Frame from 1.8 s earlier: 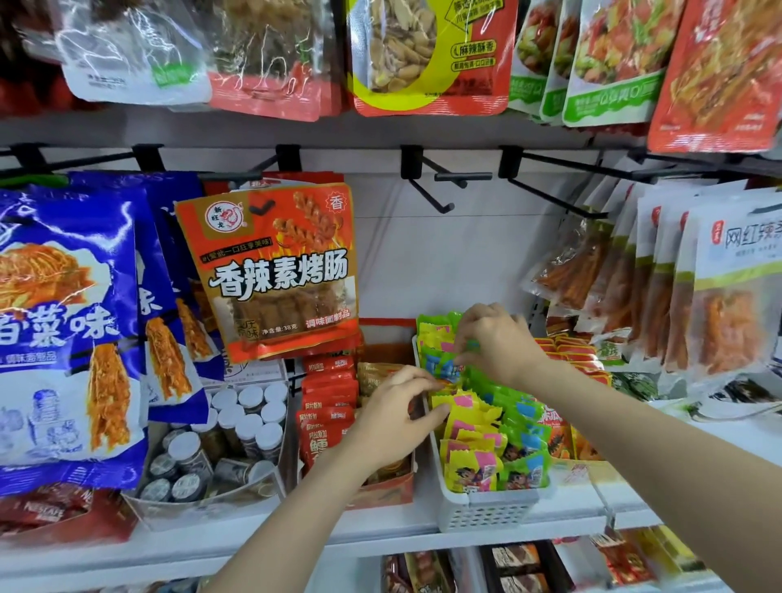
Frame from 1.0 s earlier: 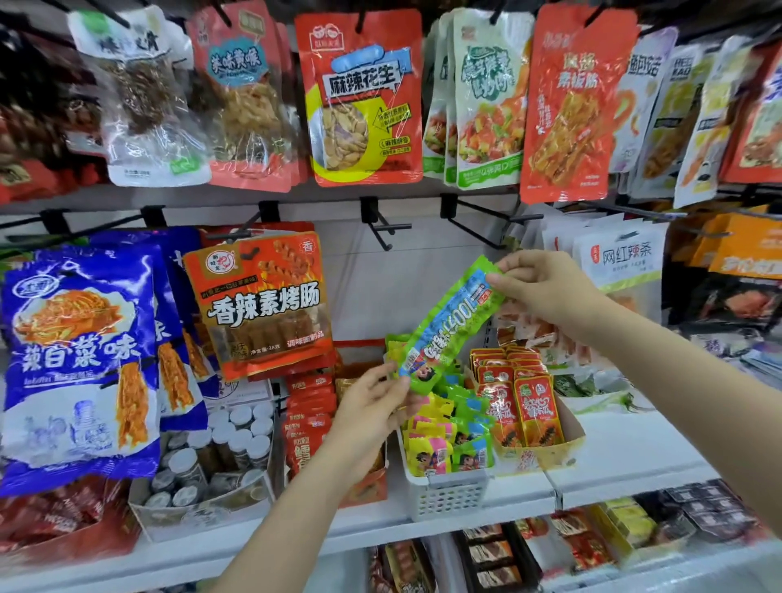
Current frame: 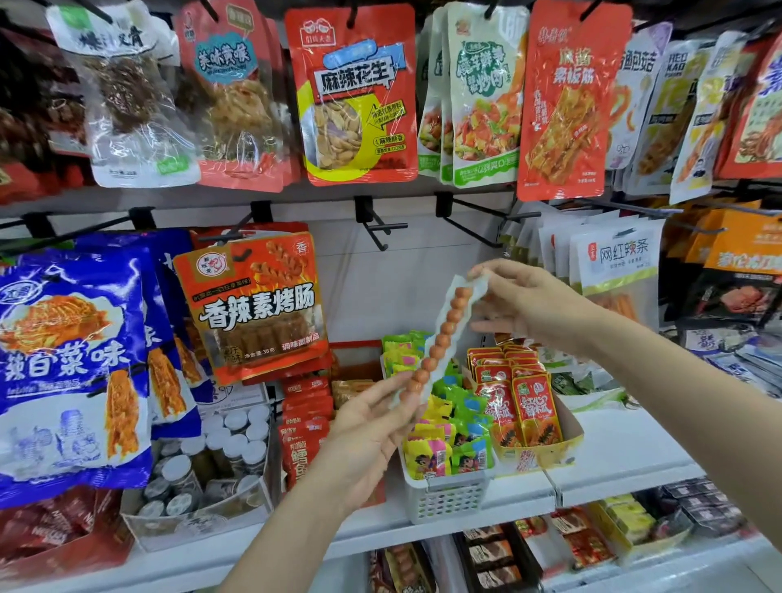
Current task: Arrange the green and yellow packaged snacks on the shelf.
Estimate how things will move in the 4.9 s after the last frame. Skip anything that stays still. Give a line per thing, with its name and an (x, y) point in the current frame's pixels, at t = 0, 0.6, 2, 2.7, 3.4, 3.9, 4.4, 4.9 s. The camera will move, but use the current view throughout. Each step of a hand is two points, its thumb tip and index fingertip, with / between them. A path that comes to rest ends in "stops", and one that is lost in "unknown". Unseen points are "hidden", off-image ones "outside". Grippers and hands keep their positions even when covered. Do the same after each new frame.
green sausage snack packet: (441, 341) (441, 341) (455, 321) (407, 374) hidden hidden hidden hidden
green sausage snack packet: hidden hidden hidden hidden (401, 370) (416, 346) (448, 333) (450, 341)
left hand: (417, 404)/(417, 376) (378, 368)/(424, 377) (418, 375)/(407, 358) (412, 393)/(412, 399) (408, 409)/(412, 391) (411, 395)/(410, 392) (414, 388)/(419, 389) (384, 384)/(384, 381)
right hand: (477, 274)/(465, 285) (469, 307)/(465, 286) (473, 299)/(479, 285) (405, 373)/(404, 354) (397, 369)/(399, 353) (434, 320)/(439, 320) (483, 279)/(484, 280) (479, 290)/(481, 288)

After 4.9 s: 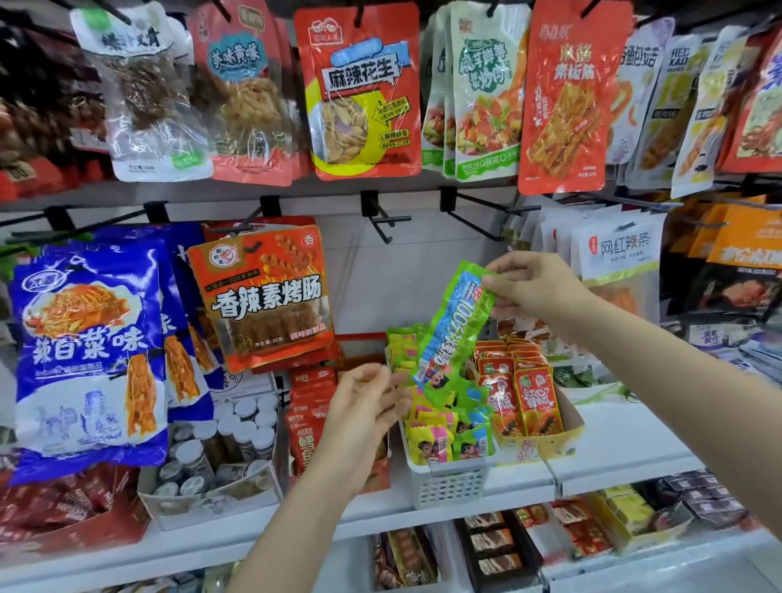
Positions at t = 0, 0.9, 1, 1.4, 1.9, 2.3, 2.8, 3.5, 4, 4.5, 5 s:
green sausage snack packet: (452, 331) (441, 335) (443, 333) (453, 342) (446, 339) (437, 321) (443, 298) (428, 337) (410, 365) hidden hidden
yellow and pink sausage snack packet: hidden hidden hidden hidden hidden hidden hidden hidden hidden (402, 353) (442, 314)
left hand: (388, 372)/(388, 369) (411, 377)/(402, 388) (396, 362)/(421, 372) (429, 392)/(427, 370) (414, 379)/(403, 359) (398, 378)/(399, 353) (389, 356)/(372, 327) (414, 381)/(412, 381) (413, 383)/(413, 379) (412, 389)/(411, 377) (415, 377)/(414, 374)
right hand: (481, 282)/(483, 280) (480, 285)/(480, 283) (477, 280)/(477, 278) (482, 269)/(461, 281) (466, 306)/(461, 285) (474, 310)/(461, 289) (461, 284)/(463, 284) (438, 320)/(449, 316) (414, 360)/(416, 350) (405, 358)/(408, 347) (462, 288)/(472, 292)

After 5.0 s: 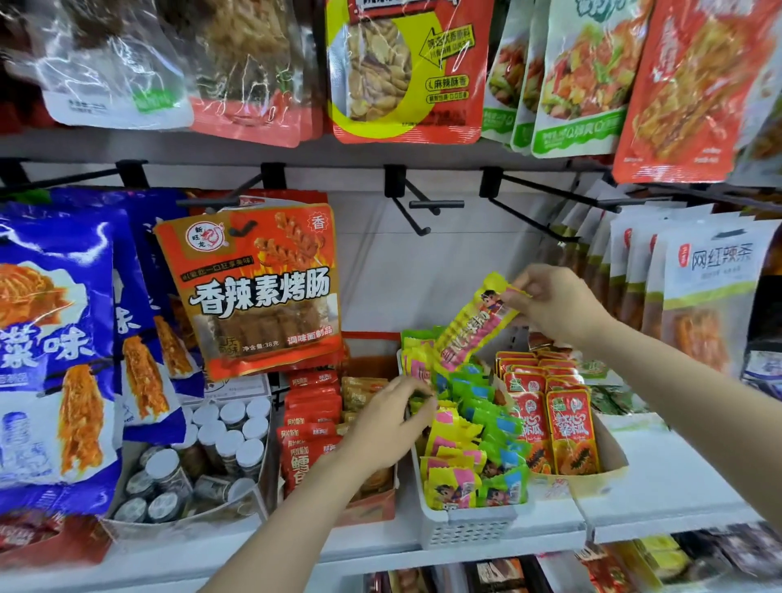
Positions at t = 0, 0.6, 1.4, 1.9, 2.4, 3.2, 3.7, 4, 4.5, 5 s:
yellow and pink sausage snack packet: (474, 324) (471, 317) (463, 332) (474, 332) (474, 324) (497, 292) (483, 310) (481, 315) (433, 363) (431, 387)
left hand: (436, 399)/(434, 393) (432, 376)/(429, 362) (407, 381)/(399, 389) (433, 403)/(413, 363) (372, 353)/(423, 358) (398, 365)/(392, 349) (450, 381)/(433, 356) (434, 395)/(422, 394) (439, 413)/(429, 377) (435, 415)/(416, 370)
right hand: (502, 295)/(514, 300) (513, 267)/(512, 264) (511, 269)/(496, 294) (509, 289)/(503, 262) (515, 289)/(504, 272) (537, 269)/(530, 273) (517, 286)/(517, 295) (511, 293)/(527, 307) (436, 343)/(449, 340) (428, 373)/(425, 364)

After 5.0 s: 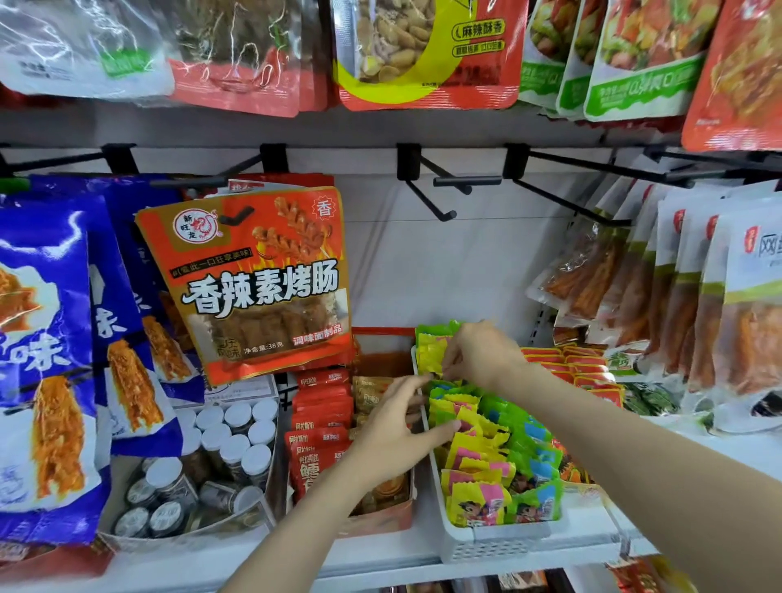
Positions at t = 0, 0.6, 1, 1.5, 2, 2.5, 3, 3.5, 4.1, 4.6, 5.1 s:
green sausage snack packet: hidden hidden (449, 373) (494, 316) (490, 325) (482, 342) (483, 348) (491, 327) (483, 343) (452, 378) (457, 385)
left hand: (455, 420)/(433, 370) (456, 423)/(437, 379) (453, 423)/(428, 380) (445, 388)/(439, 358) (439, 374)/(464, 373) (446, 408)/(430, 370) (445, 367)/(479, 376) (454, 364)/(436, 327) (457, 409)/(454, 396) (451, 415)/(452, 401) (450, 410)/(451, 402)
right hand: (446, 373)/(442, 363) (451, 376)/(454, 379) (455, 377)/(454, 375) (540, 250)/(544, 254) (535, 261)/(531, 263) (527, 302)/(518, 285) (537, 294)/(518, 280) (540, 295)/(530, 287) (514, 318)/(516, 326) (451, 373)/(451, 353) (450, 358)/(453, 348)

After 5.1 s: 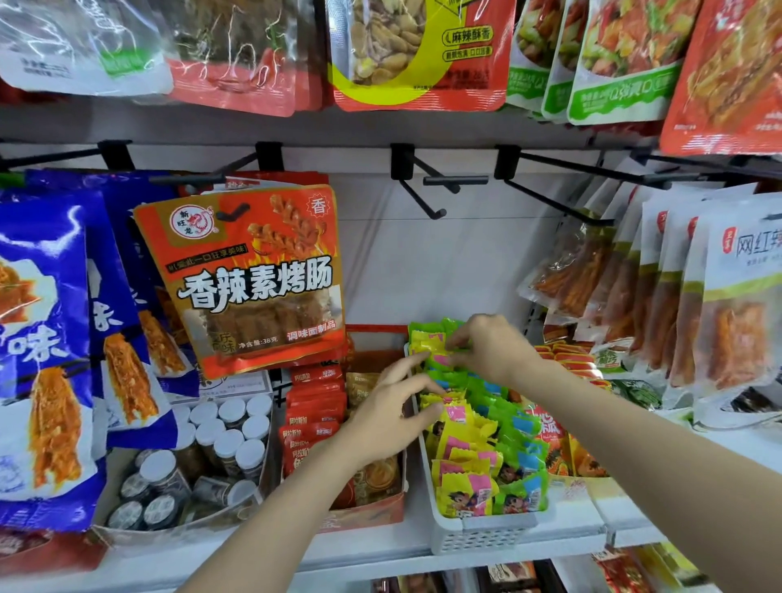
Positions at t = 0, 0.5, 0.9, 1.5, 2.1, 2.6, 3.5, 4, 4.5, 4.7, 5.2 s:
yellow and pink sausage snack packet: (436, 356) (436, 356) (431, 363) (442, 345) (491, 307) (483, 320) (478, 338) (470, 324) (475, 303) (514, 282) (481, 322)
left hand: (442, 405)/(443, 397) (453, 398)/(435, 352) (448, 395)/(442, 379) (444, 398)/(440, 382) (444, 344)/(443, 341) (435, 362)/(439, 370) (449, 403)/(428, 357) (431, 377)/(438, 358) (407, 379)/(404, 333) (415, 367)/(404, 333) (455, 397)/(448, 385)
right hand: (442, 355)/(445, 345) (448, 377)/(444, 377) (431, 354)/(435, 344) (444, 316)/(453, 312) (539, 259)/(553, 264) (531, 260)/(540, 265) (518, 287)/(511, 246) (516, 276)/(502, 264) (515, 269)/(517, 269) (543, 261)/(545, 253) (506, 293)/(506, 287)

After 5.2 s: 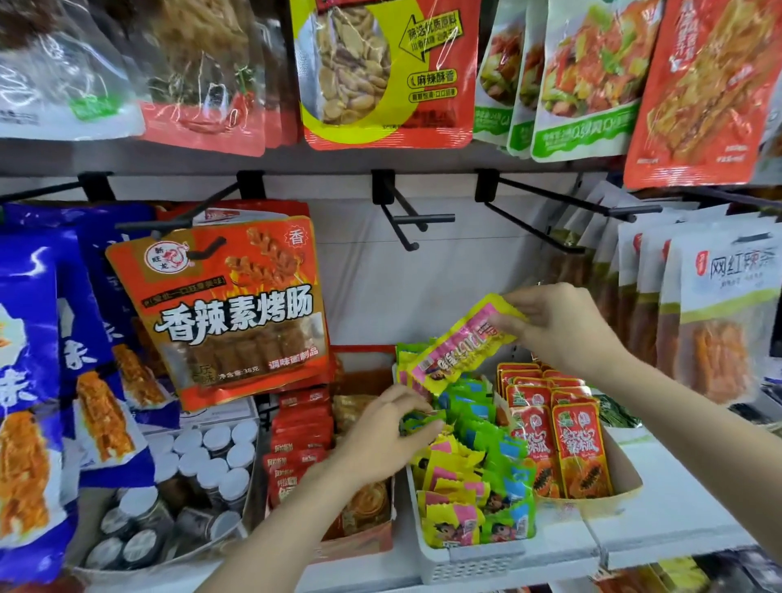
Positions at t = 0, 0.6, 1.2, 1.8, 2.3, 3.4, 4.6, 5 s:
yellow and pink sausage snack packet: (464, 345) (420, 381) (417, 383) hidden hidden hidden hidden hidden
yellow and pink sausage snack packet: hidden hidden (415, 362) (413, 371) (475, 313) (465, 331) (469, 358) (465, 324)
left hand: (441, 421)/(434, 408) (429, 424)/(424, 404) (429, 421)/(422, 410) (429, 419)/(422, 410) (436, 408)/(415, 380) (428, 399)/(445, 382) (452, 409)/(452, 387) (424, 381)/(413, 360)
right hand: (488, 317)/(489, 310) (423, 379)/(421, 363) (433, 364)/(438, 361) (415, 385)/(424, 373) (502, 272)/(505, 273) (508, 275)/(489, 268) (513, 288)/(491, 281) (496, 289)/(494, 280)

